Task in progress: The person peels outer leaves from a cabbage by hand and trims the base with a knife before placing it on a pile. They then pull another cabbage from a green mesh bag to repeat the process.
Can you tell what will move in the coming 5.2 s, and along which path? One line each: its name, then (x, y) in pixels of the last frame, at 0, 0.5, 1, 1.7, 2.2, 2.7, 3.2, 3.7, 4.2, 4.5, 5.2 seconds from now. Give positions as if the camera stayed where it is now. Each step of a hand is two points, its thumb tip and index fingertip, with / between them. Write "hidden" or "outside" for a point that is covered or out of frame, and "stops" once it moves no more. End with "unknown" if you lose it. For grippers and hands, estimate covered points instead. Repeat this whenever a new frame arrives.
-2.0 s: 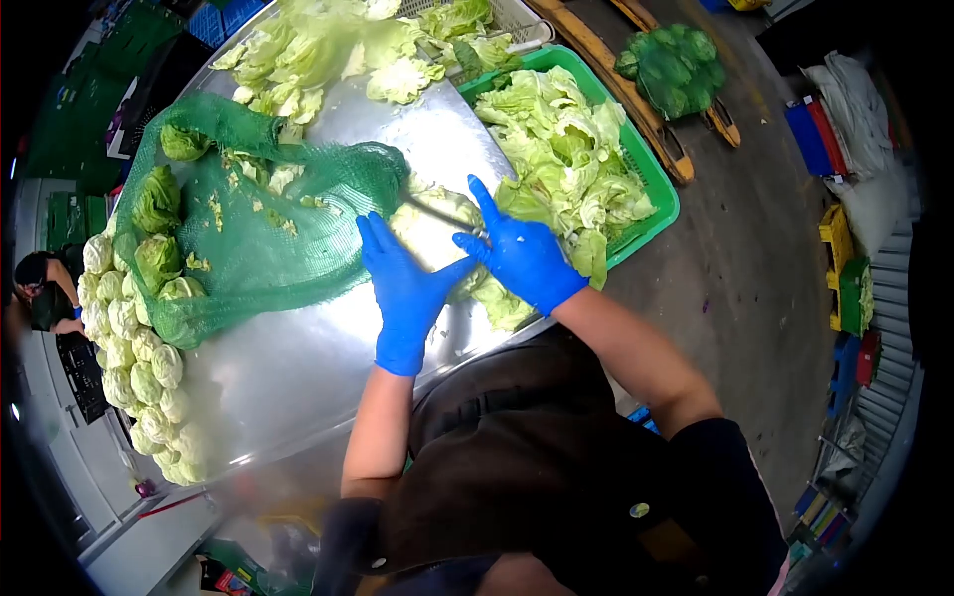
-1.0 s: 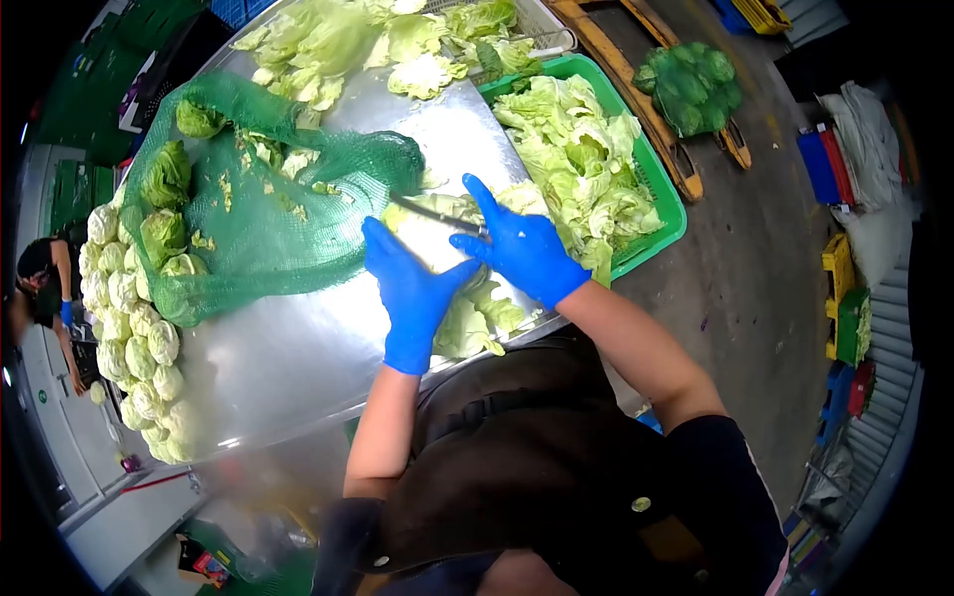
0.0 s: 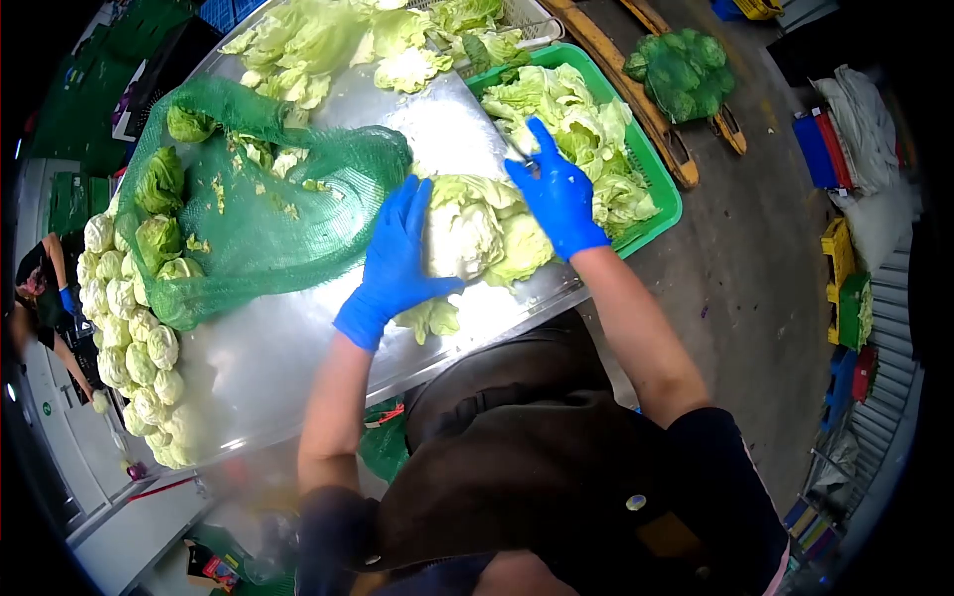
pale peeled cabbage: (461, 237) (449, 181) (463, 197) (466, 189) (465, 213) (454, 188) (453, 187) (422, 199) (432, 197) (428, 226) (435, 240)
knife: (516, 152) (463, 164) (470, 161) (479, 157) (505, 128) (492, 137) (475, 150) (549, 196) (463, 138) (450, 177) (472, 189)
left hand: (459, 279)/(427, 181) (486, 210)/(390, 169) (478, 235)/(410, 171) (498, 218)/(423, 163) (481, 246)/(407, 192) (487, 216)/(408, 172) (481, 216)/(402, 173) (446, 222)/(387, 178) (464, 210)/(383, 175) (458, 252)/(376, 213) (460, 266)/(383, 229)
right hand: (507, 169)/(530, 130) (471, 187)/(485, 139) (502, 159)/(517, 152) (497, 175)/(513, 149) (497, 145)/(511, 137) (489, 204)/(507, 164) (485, 192)/(494, 164) (535, 220)/(537, 202) (466, 170)/(465, 153) (471, 222)/(468, 182) (483, 231)/(484, 191)

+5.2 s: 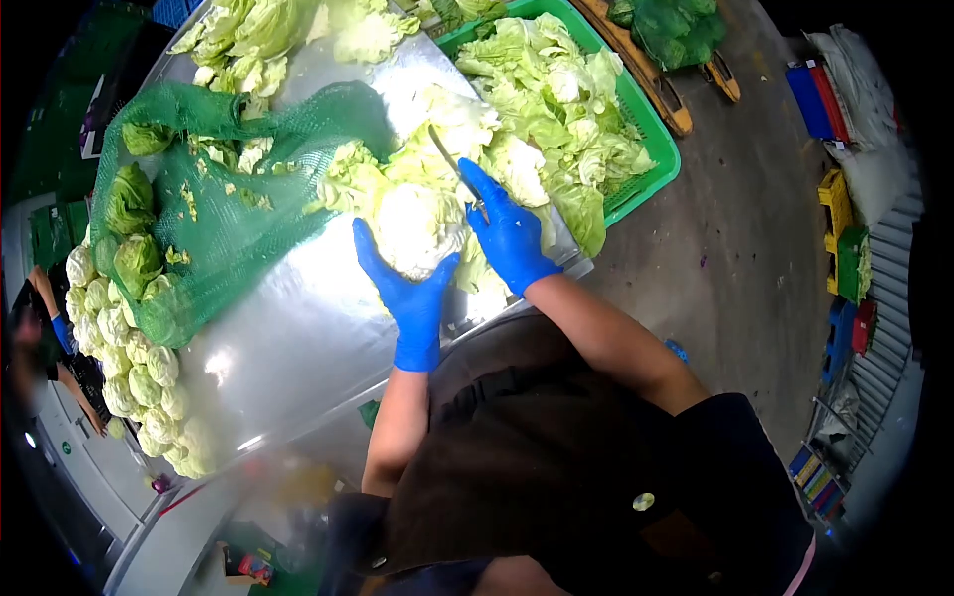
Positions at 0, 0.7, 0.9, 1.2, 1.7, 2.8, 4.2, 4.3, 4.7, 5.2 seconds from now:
pale peeled cabbage: (419, 229) (366, 260) (420, 245) (429, 236) (457, 223) (410, 249) (416, 276) (416, 279) (404, 279) (436, 251)
knife: (455, 167) (456, 174) (457, 177) (457, 180) (463, 225) (508, 189) (501, 226) (515, 197) (484, 235) (476, 207)
bunch of loose cabbage leaves: (447, 152) (429, 122) (421, 110) (439, 109) stops
left hand: (450, 254)/(360, 225) (340, 294)/(319, 245) (434, 298)/(360, 205) (423, 278)/(356, 213) (493, 245)/(407, 197) (413, 261)/(356, 227) (436, 306)/(363, 258) (439, 312)/(363, 259) (412, 314)/(354, 266) (445, 302)/(378, 245)
right hand: (471, 212)/(468, 168) (506, 89)/(509, 55) (469, 118)/(483, 65) (463, 231)/(469, 188) (492, 242)/(490, 187) (515, 222)/(512, 203) (494, 237)/(492, 233) (495, 213)/(496, 204) (472, 238)/(477, 241) (460, 231)/(466, 198)

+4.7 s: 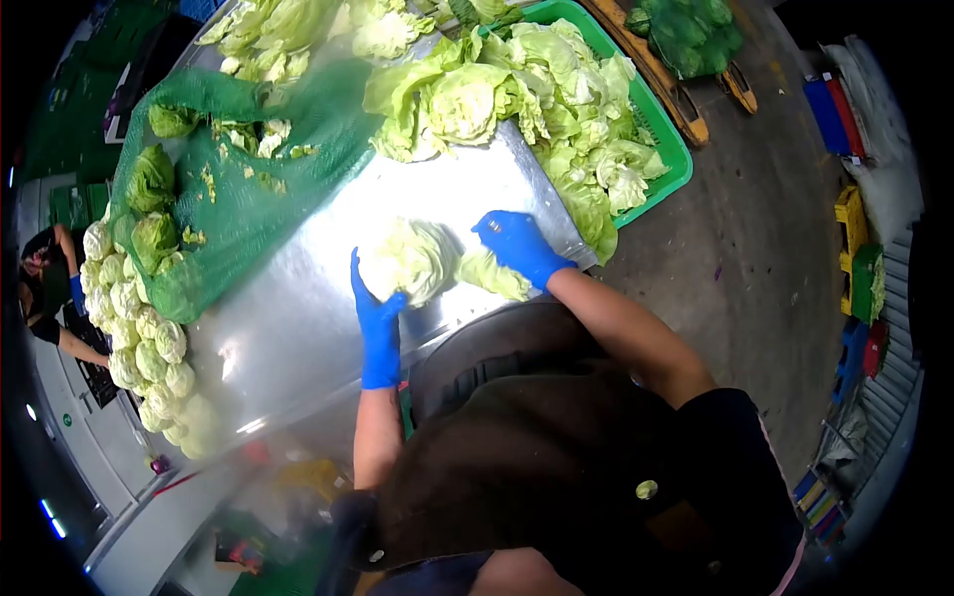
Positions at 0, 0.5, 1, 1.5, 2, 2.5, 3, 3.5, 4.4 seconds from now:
pale peeled cabbage: (407, 261) (438, 232) (456, 192) (474, 199) (435, 231) (425, 225) (417, 214) (399, 259) (440, 305)
knife: (489, 223) (478, 190) (463, 182) (489, 127) (436, 196) (444, 209) (495, 198) (510, 135) (441, 254)
left hand: (411, 294)/(360, 247) (444, 283)/(383, 225) (482, 199)/(403, 158) (495, 232)/(422, 174) (456, 256)/(383, 214) (436, 243)/(375, 211) (444, 228)/(369, 196) (360, 263)/(368, 248) (393, 304)/(416, 280)
right hand: (477, 225)/(481, 229) (461, 213)/(469, 182) (488, 201)/(486, 150) (488, 138)/(505, 140) (464, 237)/(454, 181) (480, 213)/(455, 188) (482, 222)/(489, 177) (525, 167)/(522, 117) (471, 305)/(425, 260)

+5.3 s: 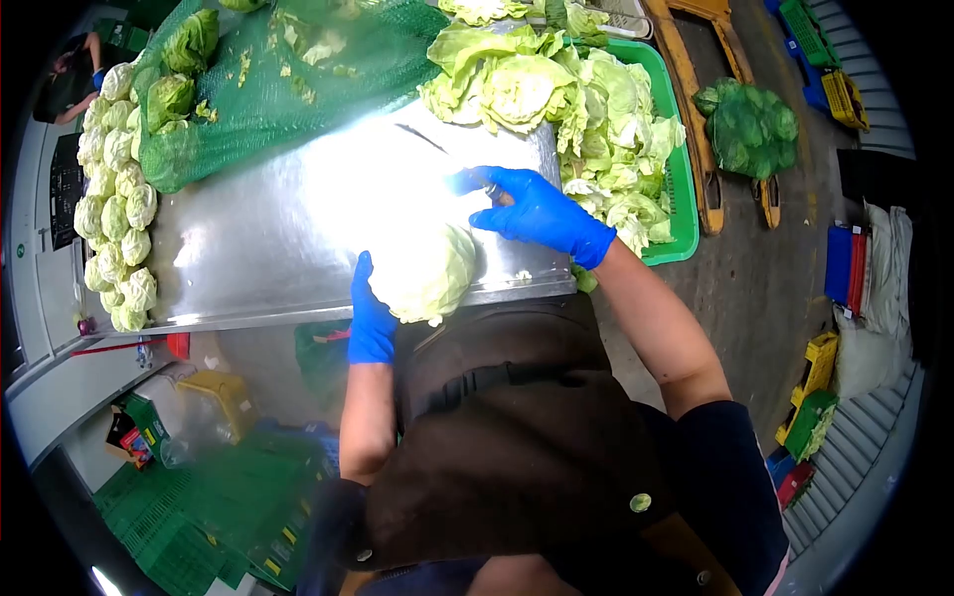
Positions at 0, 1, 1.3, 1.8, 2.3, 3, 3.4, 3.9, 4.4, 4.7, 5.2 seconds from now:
pale peeled cabbage: (422, 268) (364, 257) (383, 219) (457, 204) (473, 197) (436, 214) (444, 212) (427, 208) (411, 215) (383, 226) (395, 218)
knife: (455, 161) (502, 139) (464, 163) (493, 161) (480, 191) (480, 190) (480, 190) (480, 188) (480, 185) (480, 184) (453, 162)
left hand: (361, 250)/(396, 235) (317, 254)/(353, 220) (307, 272)/(309, 164) (468, 235)/(420, 164) (495, 232)/(438, 157) (450, 239)/(398, 178) (458, 240)/(411, 176) (434, 223)/(394, 167) (422, 249)/(372, 194) (366, 256)/(353, 211) (346, 234)/(367, 208)
right hand: (471, 227)/(459, 212) (491, 177)/(498, 150) (450, 209)/(431, 191) (485, 191)/(503, 155) (501, 219)/(516, 175) (523, 174)/(529, 179) (454, 217)/(465, 171) (540, 215)/(543, 187) (447, 246)/(453, 217) (461, 215)/(460, 214) (433, 211)/(437, 191)

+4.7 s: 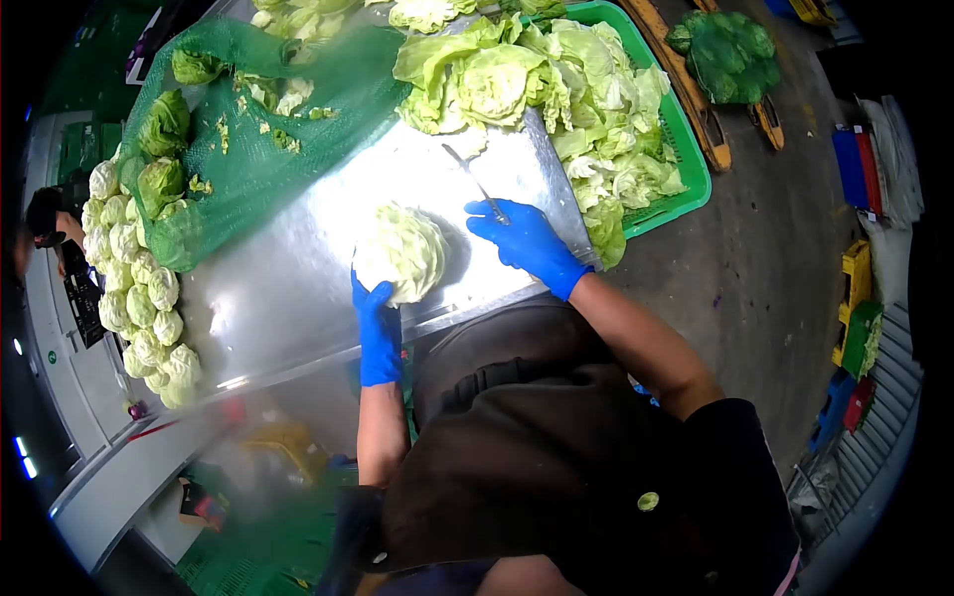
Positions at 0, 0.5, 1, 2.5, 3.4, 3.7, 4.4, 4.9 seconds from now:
pale peeled cabbage: (400, 253) (407, 244) (394, 277) (120, 319) (107, 316) (93, 295) (104, 302) (106, 297)
knife: (480, 189) (447, 177) (508, 122) (442, 121) (439, 137) (442, 138) (449, 141) (454, 144)
left hand: (390, 286)/(367, 245) (365, 271)/(379, 239) (438, 277)/(420, 242) (121, 344)/(123, 321) (96, 324)/(104, 316) (96, 287)/(94, 308) (111, 295)/(115, 298) (176, 91)/(172, 85)
right hand: (470, 225)/(469, 222) (440, 231)/(441, 208) (504, 157)/(521, 99) (439, 147)/(442, 140) (443, 141)/(445, 146) (450, 141)/(450, 147) (445, 142)/(444, 148) (446, 144)/(443, 150)

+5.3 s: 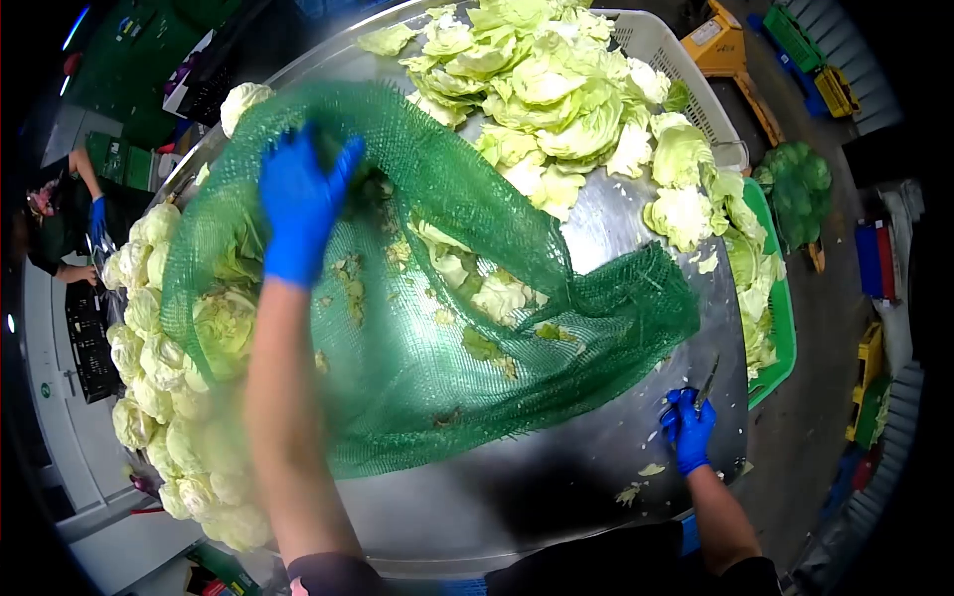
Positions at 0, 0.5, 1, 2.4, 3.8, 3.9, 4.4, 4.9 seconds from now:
knife: (705, 387) (704, 375) (701, 383) (722, 469) (732, 459) (731, 464) (746, 393) hidden
green leafy cabbage: (331, 161) (355, 340) (590, 470) (669, 451) (701, 447) (700, 449) (644, 451) (658, 471)
green mesh bag: (410, 291) (413, 316) stops
cabbage base slice with green leaf: hidden hidden hidden hidden hidden hidden (758, 395) (816, 390)
left hand: (362, 146)/(313, 123) (301, 360)/(299, 334) (601, 514)/(596, 484) (711, 495)/(690, 453) (732, 498)/(726, 471) (733, 491)/(732, 467) (687, 502)/(649, 460) (681, 528)/(652, 474)
right hand: (685, 392)/(675, 397) (684, 393)/(672, 398) (682, 409)/(670, 408) (717, 483)/(724, 472) (726, 473)/(739, 437) (727, 475)/(741, 441) (747, 421)/(737, 395) (719, 492)/(726, 460)

